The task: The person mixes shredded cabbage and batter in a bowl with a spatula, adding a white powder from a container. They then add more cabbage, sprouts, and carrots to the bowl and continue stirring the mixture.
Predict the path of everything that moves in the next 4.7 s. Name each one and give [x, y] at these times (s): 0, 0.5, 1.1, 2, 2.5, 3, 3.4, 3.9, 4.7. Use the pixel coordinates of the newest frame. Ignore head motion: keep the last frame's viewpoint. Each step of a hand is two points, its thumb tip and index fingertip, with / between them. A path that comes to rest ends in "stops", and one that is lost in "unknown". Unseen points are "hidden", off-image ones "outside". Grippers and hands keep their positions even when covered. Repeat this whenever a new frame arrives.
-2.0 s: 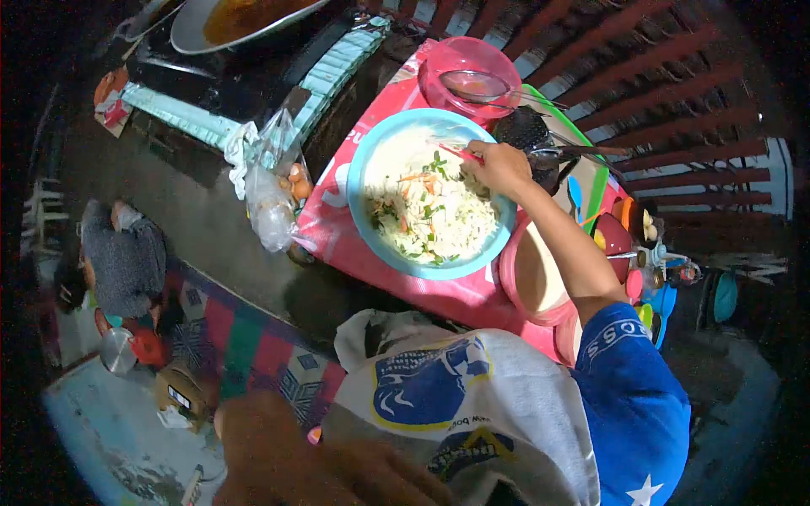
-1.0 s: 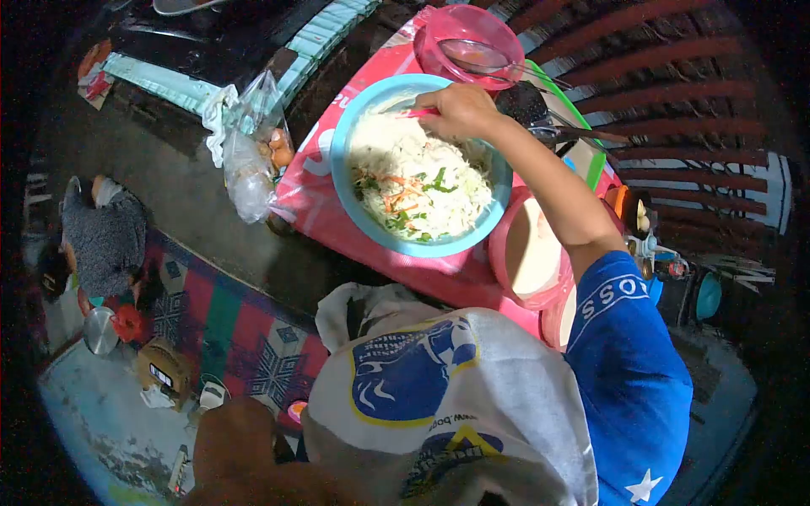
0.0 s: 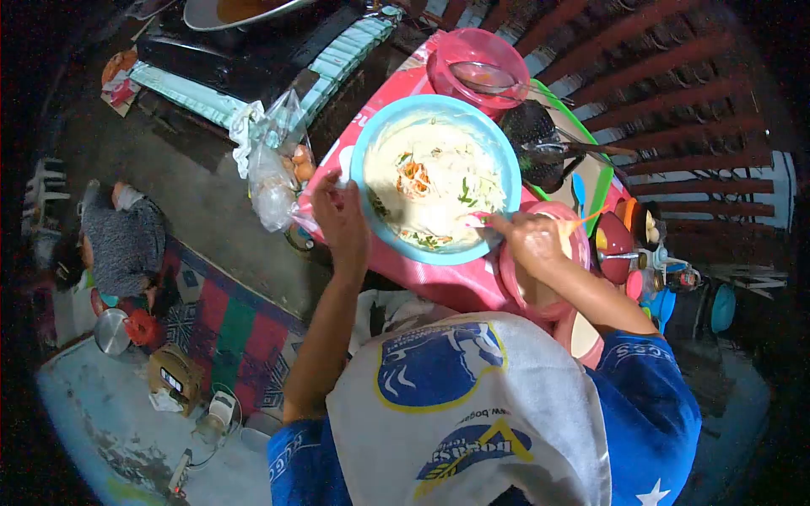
pink spatula: [478, 220] [450, 188] [465, 190] [448, 166] [459, 119] [460, 194] [494, 204] stops
left hand: [349, 187]/[339, 175] [354, 190]/[351, 181] [343, 192]/[348, 180] [342, 196]/[345, 182] [345, 195]/[344, 185] [345, 199]/[335, 198] [339, 193]/[348, 179] [340, 187]/[341, 180] [345, 183]/[339, 178]
right hand: [501, 235]/[499, 225] [485, 195]/[481, 188] [494, 204]/[483, 193] [478, 179]/[470, 168] [481, 132]/[478, 123] [491, 211]/[487, 195] [510, 197]/[515, 193] [512, 219]/[513, 220] [509, 274]/[490, 261]

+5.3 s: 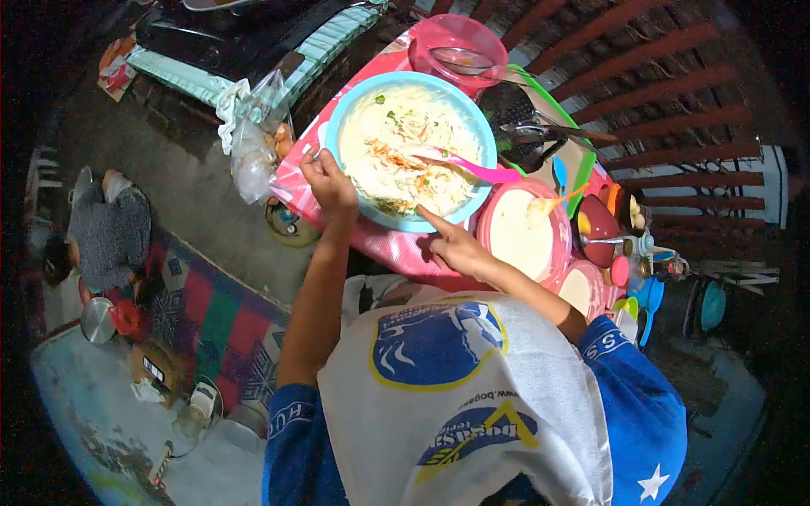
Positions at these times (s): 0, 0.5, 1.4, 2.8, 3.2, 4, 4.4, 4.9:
pink spatula: [463, 164] [456, 159] [445, 155] [439, 101] [396, 118] [427, 101] [469, 145] [429, 118]
left hand: [321, 151]/[314, 146] [321, 150]/[314, 146] [324, 142]/[335, 143] [327, 140]/[328, 134] stops
right hand: [436, 247]/[421, 211] [477, 172]/[474, 159] [473, 165]/[471, 159] [455, 110]/[456, 107] [423, 130]/[410, 121] [450, 127]/[442, 112] [491, 161]/[486, 153] [440, 128]/[434, 120]

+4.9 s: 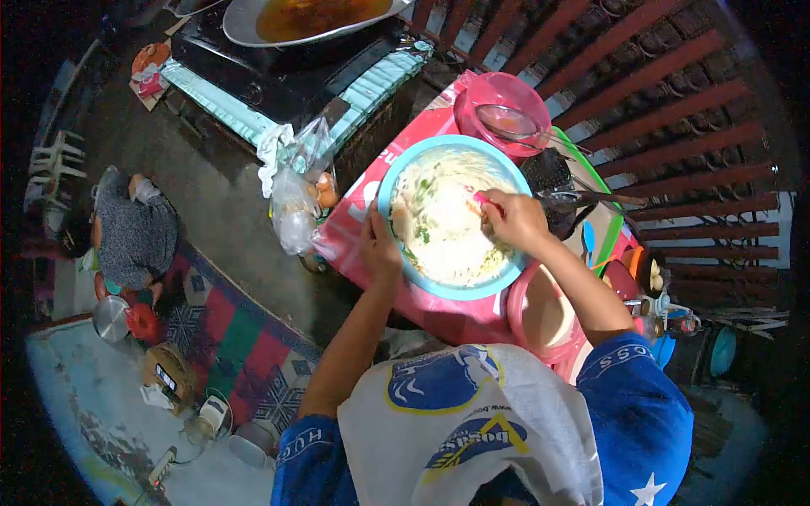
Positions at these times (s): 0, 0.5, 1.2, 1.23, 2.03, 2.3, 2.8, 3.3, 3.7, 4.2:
pink spatula: [478, 199] [501, 239] [467, 194] [468, 202] [501, 185] [471, 227] [489, 182] [485, 244] [497, 172] [485, 232]
left hand: [376, 212]/[381, 199] [379, 232]/[383, 220] [385, 168]/[397, 167] [385, 167]/[399, 166] [379, 215]/[394, 210] [377, 216]/[389, 212] [386, 240]/[387, 226] [392, 247]/[391, 230] [383, 210]/[386, 200] [383, 182]/[398, 182]
right hand: [489, 210]/[483, 201] [537, 258]/[528, 244] [497, 211]/[484, 202] [504, 222]/[490, 212] [516, 204]/[517, 197] [492, 252]/[491, 241] [495, 189]/[495, 186] [518, 269]/[509, 252] [504, 185]/[505, 175] [509, 256]/[501, 242]

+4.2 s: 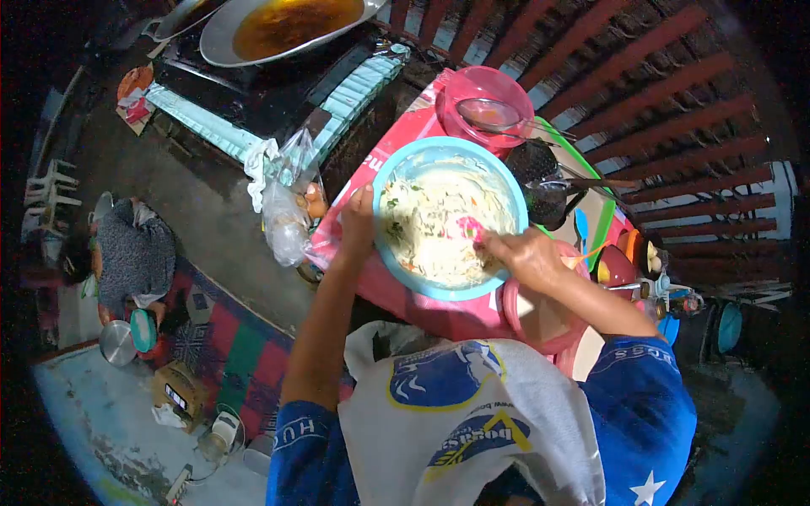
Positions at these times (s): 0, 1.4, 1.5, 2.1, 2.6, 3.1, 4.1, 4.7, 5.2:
pink spatula: [471, 229] [466, 229] [467, 210] [508, 226] [449, 198] [498, 188] [467, 253] [483, 192] [476, 238]
left hand: [368, 188]/[383, 187] [368, 190]/[376, 182] [367, 191]/[375, 184] [369, 207]/[371, 199] [367, 222]/[373, 213] [364, 222]/[367, 211] [364, 198]/[375, 198] [362, 221]/[368, 215] [364, 222]/[366, 213]
right hand: [497, 251]/[488, 238] [492, 238]/[492, 235] [490, 215]/[493, 215] [520, 242]/[524, 236] [469, 215]/[466, 206] [515, 201]/[516, 192] [495, 276]/[489, 262] [496, 205]/[496, 201] [500, 260]/[498, 246]

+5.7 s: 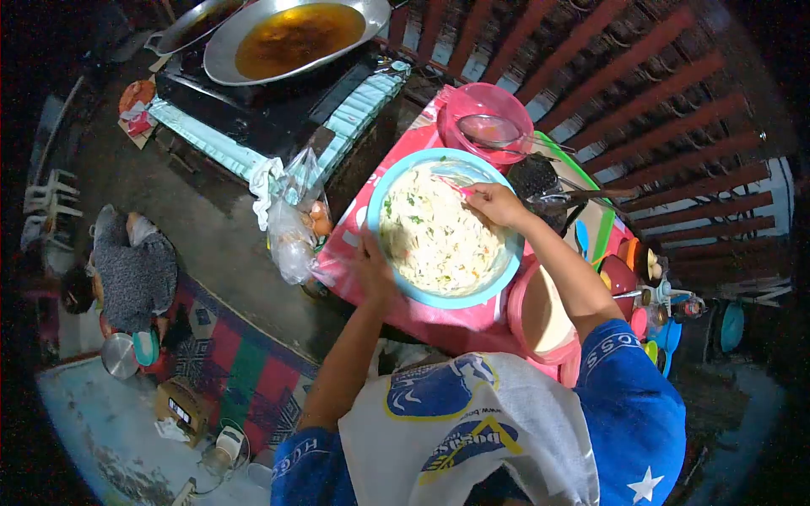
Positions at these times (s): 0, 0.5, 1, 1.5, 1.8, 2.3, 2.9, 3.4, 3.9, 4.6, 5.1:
pink spatula: [458, 188] [486, 250] [424, 197] [493, 255] [477, 192] [457, 255] [466, 268] [496, 204] [484, 237] [472, 254] [433, 187]
left hand: [366, 234]/[370, 227] [375, 240]/[372, 229] [364, 203]/[375, 200] [371, 226]/[371, 217] [367, 227]/[368, 216] [368, 220]/[375, 211] [367, 235]/[373, 219] [386, 266]/[379, 252] [371, 247]/[371, 234] [376, 192]/[389, 190] [366, 221]/[367, 213]
right hand: [470, 201]/[466, 196] [509, 267]/[505, 249] [449, 209]/[443, 198] [520, 271]/[514, 255] [489, 201]/[488, 200] [496, 272]/[482, 247] [494, 279]/[493, 266] [511, 222]/[514, 213] [509, 248]/[512, 242] [503, 273]/[496, 257] [452, 191]/[448, 185]

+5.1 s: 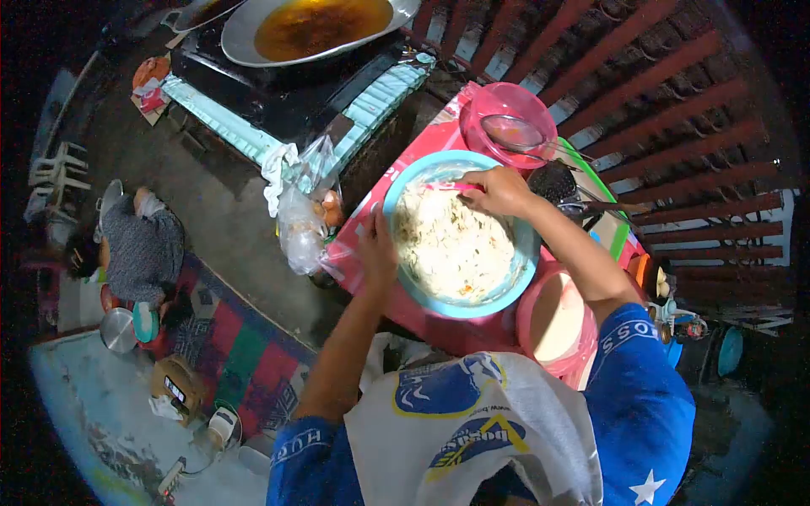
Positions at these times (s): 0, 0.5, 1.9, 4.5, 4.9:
light blue mixing bowl: [461, 234] [465, 236] [463, 233] [444, 232] [459, 229]
pink spatula: [453, 187] [494, 263] [499, 231] [455, 234] [513, 191]
left hand: [382, 217]/[383, 208] [388, 200]/[393, 194] [385, 213]/[392, 201] [356, 278]/[354, 279] [401, 256]/[398, 254]
right hand: [473, 194]/[469, 186] [532, 283]/[525, 265] [531, 254]/[528, 246] [475, 248]/[468, 231] [535, 201]/[537, 192]

